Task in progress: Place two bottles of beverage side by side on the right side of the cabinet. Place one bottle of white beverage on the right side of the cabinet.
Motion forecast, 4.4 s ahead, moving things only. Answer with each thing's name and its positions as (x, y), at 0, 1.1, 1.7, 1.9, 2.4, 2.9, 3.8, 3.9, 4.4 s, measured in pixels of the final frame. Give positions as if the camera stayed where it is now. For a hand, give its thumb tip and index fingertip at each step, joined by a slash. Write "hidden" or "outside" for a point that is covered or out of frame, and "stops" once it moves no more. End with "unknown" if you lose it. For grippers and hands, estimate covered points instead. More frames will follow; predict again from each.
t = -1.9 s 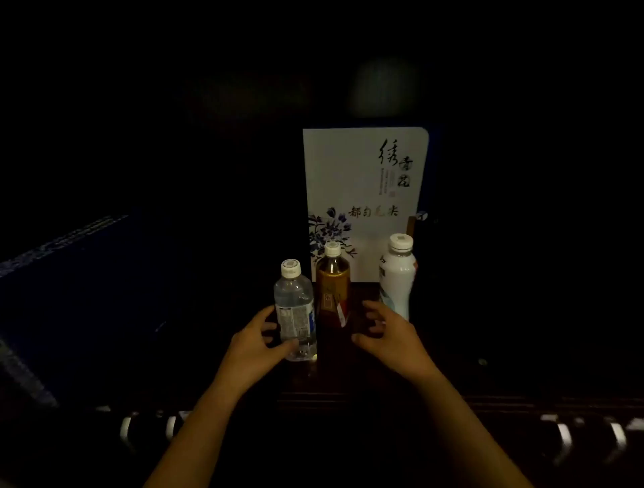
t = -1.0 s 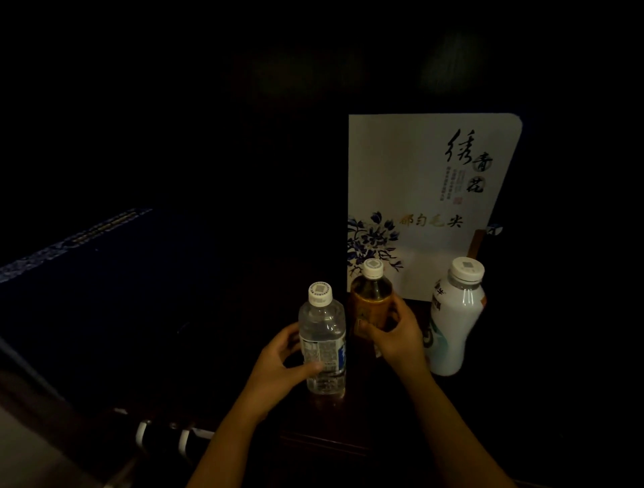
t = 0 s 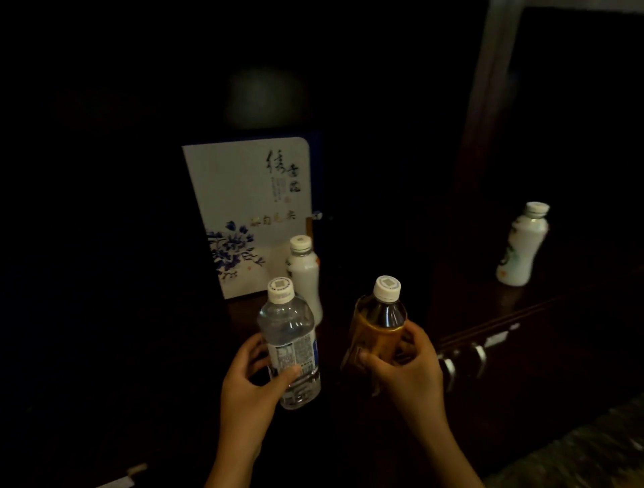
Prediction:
clear plastic drink bottle: (291, 345) (486, 274) (460, 265) stops
amber tea bottle: (376, 334) (548, 262) (499, 258) (494, 258) stops
left hand: (303, 368)/(275, 331) (500, 286)/(468, 267) (473, 275)/(442, 263) (471, 275)/(441, 264) (472, 277)/(444, 262) (474, 277)/(442, 259) (355, 376)/(342, 355) (320, 361)/(304, 338) (295, 284)/(270, 262)
right hand: (363, 361)/(397, 317) (525, 280)/(551, 255) (483, 272)/(500, 251) (479, 270)/(495, 250) (482, 275)/(496, 252) (486, 276)/(493, 252) (411, 356)/(407, 328) (383, 346)/(382, 312) (319, 307)/(329, 272)

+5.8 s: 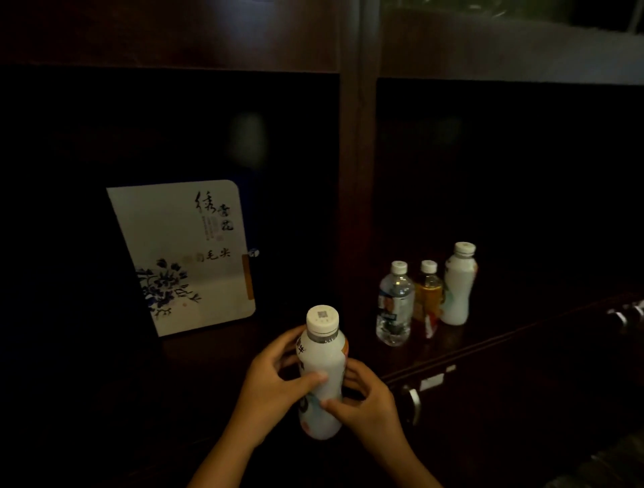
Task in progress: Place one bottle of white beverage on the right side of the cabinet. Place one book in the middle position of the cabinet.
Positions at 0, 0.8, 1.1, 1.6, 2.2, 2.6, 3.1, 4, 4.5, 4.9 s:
white drink bottle: (322, 374) (538, 330) (519, 286) (490, 280) (476, 284) (474, 284) (475, 293) stops
left hand: (330, 379)/(317, 332) (566, 322)/(547, 283) (540, 279)/(528, 248) (510, 270)/(498, 245) (500, 275)/(492, 250) (505, 272)/(490, 250) (508, 300)/(482, 284) (277, 469)/(254, 436) (175, 359)/(159, 343) (168, 322)/(156, 307)
right hand: (327, 406)/(339, 366) (548, 350)/(549, 315) (527, 302)/(528, 276) (502, 289)/(500, 268) (494, 294)/(494, 271) (494, 291)/(489, 271) (508, 301)/(502, 289) (312, 433)/(299, 398) (219, 332)/(221, 311) (206, 312)/(216, 291)

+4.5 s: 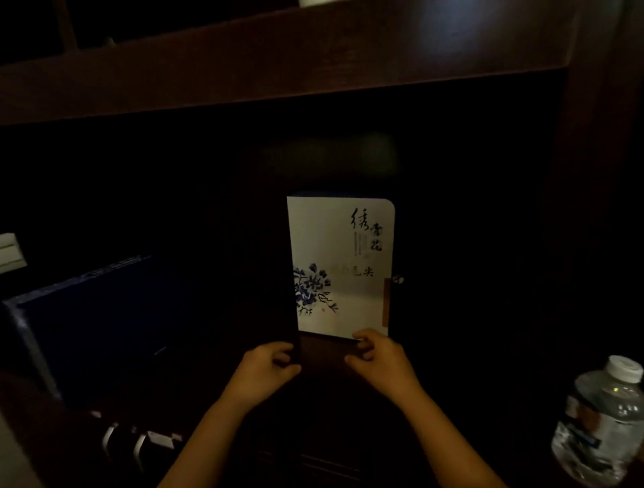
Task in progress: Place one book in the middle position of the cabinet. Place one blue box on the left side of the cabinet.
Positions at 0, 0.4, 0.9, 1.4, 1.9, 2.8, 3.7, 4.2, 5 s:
white and blue floral book-style box: (344, 268) (344, 268) (346, 266) (347, 267) (342, 269) (304, 307) (303, 321) (42, 264) (42, 264)
dark blue box with patterned trim: (101, 327) (101, 327) (101, 327) (101, 327) (101, 327) (101, 327) (101, 327) (101, 327) (83, 319)
left hand: (299, 367)/(291, 344) (304, 326)/(299, 307) (306, 257)/(289, 226) (309, 261)/(297, 242) (300, 267)/(293, 254) (266, 304)/(263, 282) (259, 323)/(252, 295) (225, 327)/(216, 297) (61, 285)/(67, 249)
right hand: (343, 357)/(350, 334) (338, 328)/(351, 310) (370, 260)/(412, 233) (384, 262)/(416, 243) (389, 274)/(417, 263) (388, 322)/(411, 303) (396, 339)/(421, 313) (393, 344)/(437, 323) (67, 288)/(85, 253)

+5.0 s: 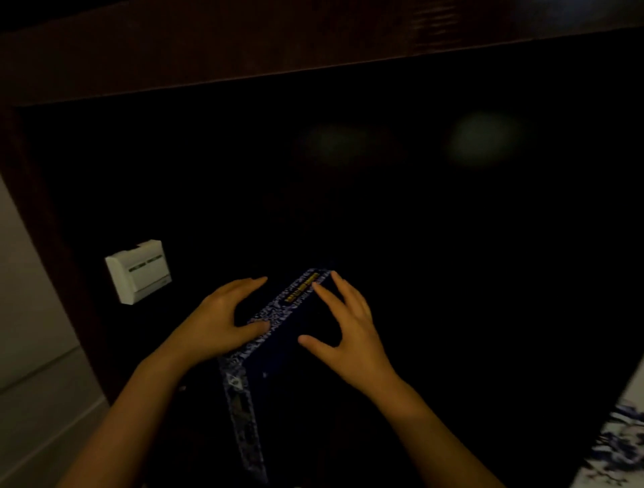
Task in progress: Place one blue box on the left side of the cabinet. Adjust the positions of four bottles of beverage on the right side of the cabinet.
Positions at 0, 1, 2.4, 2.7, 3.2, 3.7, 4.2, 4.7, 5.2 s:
dark blue box with patterned trim: (292, 367) (362, 369) (383, 373) (383, 371) (393, 367) (390, 363) (386, 352) (386, 352) hidden
left hand: (269, 323)/(265, 269) (323, 387)/(352, 318) (325, 325)/(318, 274) (325, 331)/(313, 283) (331, 348)/(313, 302) (332, 352)/(315, 305) (472, 416)/(455, 340) unknown
right hand: (299, 333)/(313, 280) (389, 384)/(382, 319) (452, 406)/(467, 351) (472, 399)/(483, 340) (510, 386)/(513, 331) (507, 382)/(517, 327) (594, 445)/(594, 385) unknown

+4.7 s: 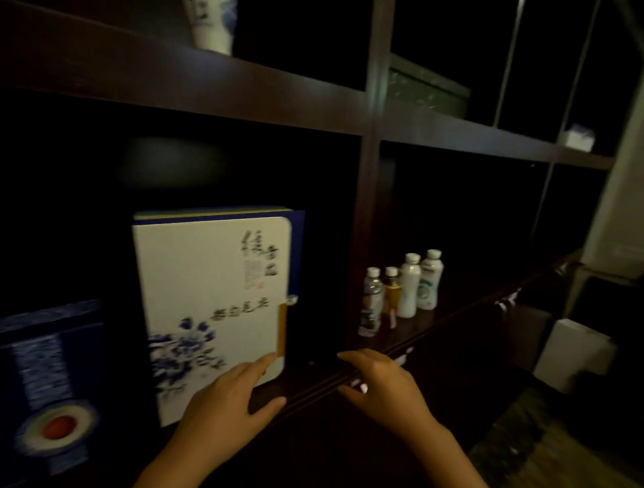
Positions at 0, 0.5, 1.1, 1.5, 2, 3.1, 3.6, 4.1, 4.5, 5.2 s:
left hand: (286, 393)/(278, 341) (434, 352)/(411, 317) (397, 272)/(384, 255) (367, 273)/(358, 259) (368, 277)/(361, 272) (367, 278)/(359, 277) (366, 281)/(360, 275) (366, 279)/(358, 274) (367, 279)/(360, 275) (368, 279)/(362, 271)
right hand: (338, 383)/(334, 346) (459, 356)/(458, 324) (428, 280)/(425, 261) (393, 268)/(384, 255) (382, 274)/(378, 270) stops

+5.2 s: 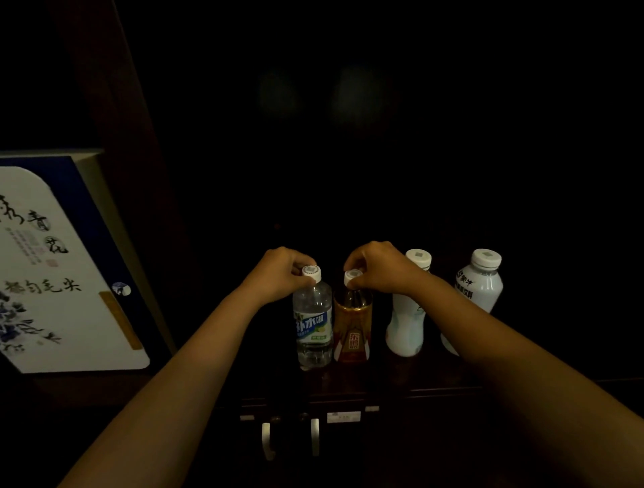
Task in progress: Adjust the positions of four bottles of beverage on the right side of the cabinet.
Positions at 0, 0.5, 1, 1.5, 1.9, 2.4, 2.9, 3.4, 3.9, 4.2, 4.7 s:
white drink bottle: (474, 299) (474, 299) (474, 299) (489, 302) (487, 300) (480, 298) (467, 301) (454, 305) (448, 306) stops
white drink bottle: (409, 306) (409, 306) (409, 306) (411, 306) (402, 306) (399, 312) (392, 308) (390, 309) (385, 310) stops
left hand: (313, 280)/(316, 263) (311, 284)/(312, 267) (320, 260)/(316, 234) (449, 260)/(419, 246) (420, 271)/(421, 254) (413, 276)/(424, 256) (411, 274)/(406, 256) (402, 275)/(404, 259) (400, 274)/(400, 258) (398, 275)/(399, 255) (398, 276)/(396, 252)
right hand: (349, 282)/(346, 268) (350, 286)/(346, 269) (408, 243)/(401, 216) (477, 259)/(490, 252) (472, 264)/(470, 250) (464, 268)/(459, 248) (452, 271)/(445, 247) (442, 271)/(436, 245) (436, 273)/(430, 248) (437, 273)/(432, 253) (435, 274)/(420, 236)

